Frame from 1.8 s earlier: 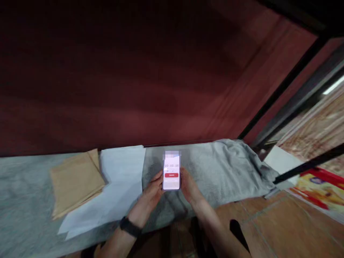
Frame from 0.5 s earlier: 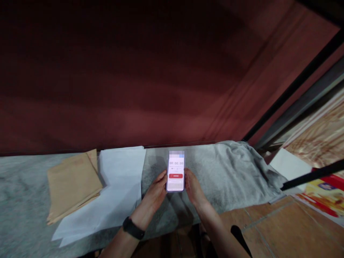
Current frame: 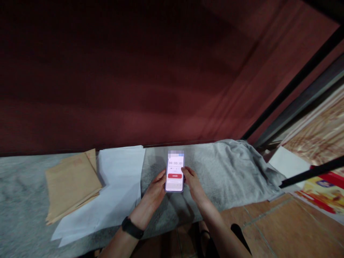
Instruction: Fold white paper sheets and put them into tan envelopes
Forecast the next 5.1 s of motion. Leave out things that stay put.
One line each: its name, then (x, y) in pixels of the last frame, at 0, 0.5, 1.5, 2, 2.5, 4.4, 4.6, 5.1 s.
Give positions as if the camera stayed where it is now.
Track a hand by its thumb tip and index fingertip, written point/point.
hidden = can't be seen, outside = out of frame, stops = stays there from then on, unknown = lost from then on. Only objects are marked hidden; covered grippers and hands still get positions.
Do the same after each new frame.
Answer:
smartphone in a lavender case: (175, 173) (176, 172) (208, 166) (213, 167) (218, 168) stops
white paper sheet: (120, 183) (120, 183) (120, 183) (120, 183) (120, 183) (156, 177) (171, 178) (169, 178)
left hand: (171, 175)/(171, 169) (172, 175)/(172, 170) (142, 173)/(138, 166) (139, 180)/(131, 175) (138, 179)/(130, 180) (125, 174)/(126, 167) (139, 177)/(141, 169) (169, 185)/(169, 173)
right hand: (181, 168)/(180, 169) (184, 168)/(180, 170) (211, 162)/(210, 165) unknown

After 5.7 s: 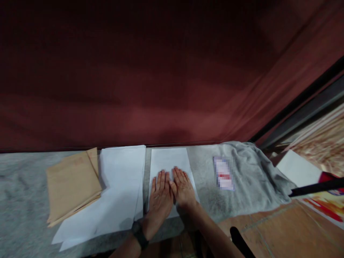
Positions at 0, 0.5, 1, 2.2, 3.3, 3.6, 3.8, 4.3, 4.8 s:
left hand: (168, 189)/(169, 174) (161, 190)/(157, 177) (163, 191)/(155, 178) (170, 168)/(170, 158) (167, 180)/(168, 166) (169, 184)/(166, 169) (169, 185)/(162, 169) (172, 199)/(177, 182) (174, 205)/(173, 187)
right hand: (171, 184)/(171, 172) (188, 181)/(191, 170) (174, 198)/(175, 182) (176, 165)/(175, 158) (172, 177)/(175, 165) (176, 186)/(181, 172) (182, 184)/(188, 171) (175, 195)/(178, 179) (189, 192)/(192, 178)

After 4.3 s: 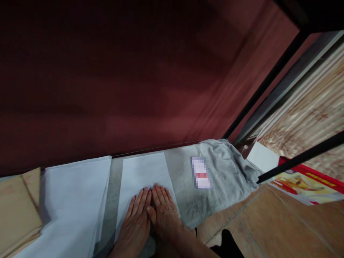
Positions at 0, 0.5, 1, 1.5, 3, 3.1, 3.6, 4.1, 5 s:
left hand: (146, 214)/(152, 193) (148, 221)/(146, 200) (151, 222)/(153, 204) (142, 219)/(141, 199) (142, 187)/(146, 174) (142, 184)/(145, 172) (133, 173)/(131, 163) (135, 180)/(132, 168) (144, 209)/(142, 191)
right hand: (149, 208)/(152, 189) (165, 201)/(169, 185) (154, 212)/(153, 193) (173, 193)/(177, 178) (147, 182)/(148, 172) (146, 179)/(147, 170) (149, 170)/(150, 161) (162, 174)/(166, 163) (159, 199)/(160, 182)

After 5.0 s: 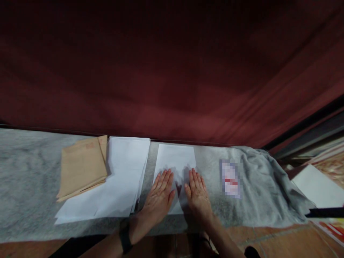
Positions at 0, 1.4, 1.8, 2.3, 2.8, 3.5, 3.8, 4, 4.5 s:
left hand: (172, 190)/(173, 174) (171, 195)/(173, 180) (173, 195)/(178, 179) (166, 191)/(164, 174) (175, 175)/(179, 164) (159, 159)/(158, 153) (159, 160)/(157, 154) unknown
right hand: (186, 187)/(189, 173) (185, 189)/(189, 176) (177, 191)/(178, 177) (192, 189)/(195, 175) (180, 173)/(180, 164) (194, 164)/(194, 158) (194, 165)/(195, 160) (194, 165)/(193, 162) (197, 165)/(197, 160)

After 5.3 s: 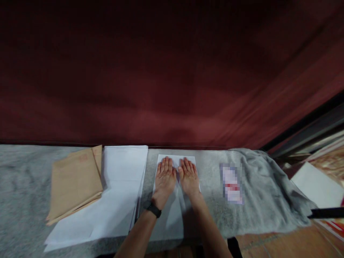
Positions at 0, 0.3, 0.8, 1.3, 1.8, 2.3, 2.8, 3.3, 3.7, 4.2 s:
left hand: (172, 171)/(170, 160) (168, 168)/(164, 158) (165, 168)/(160, 158) (174, 186)/(177, 172) (179, 193)/(178, 177) (181, 206)/(186, 188) (183, 207)/(182, 189) (179, 206)/(180, 188) (176, 209)/(176, 190) (179, 210)/(179, 193)
right hand: (180, 169)/(182, 161) (186, 169)/(189, 160) (192, 171)/(197, 162) (178, 183)/(180, 171) (185, 185)/(190, 172) (179, 200)/(181, 182) (186, 197)/(187, 180) (184, 200)/(188, 183) (184, 204)/(187, 186) (183, 203)/(184, 186)

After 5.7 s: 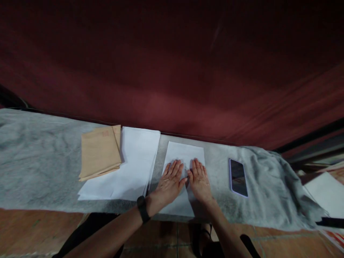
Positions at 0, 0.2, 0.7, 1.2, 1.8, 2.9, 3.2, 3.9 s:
left hand: (185, 181)/(184, 166) (185, 171)/(186, 159) (183, 161)/(184, 152) (180, 158)/(174, 148) (183, 162)/(184, 151) (182, 165)/(181, 154) (181, 166)/(179, 155) (177, 158)/(174, 148)
right hand: (190, 172)/(193, 161) (190, 169)/(190, 159) (189, 160)/(190, 153) (194, 161)/(199, 153) (195, 162)/(199, 153) (191, 164)/(195, 155) stops

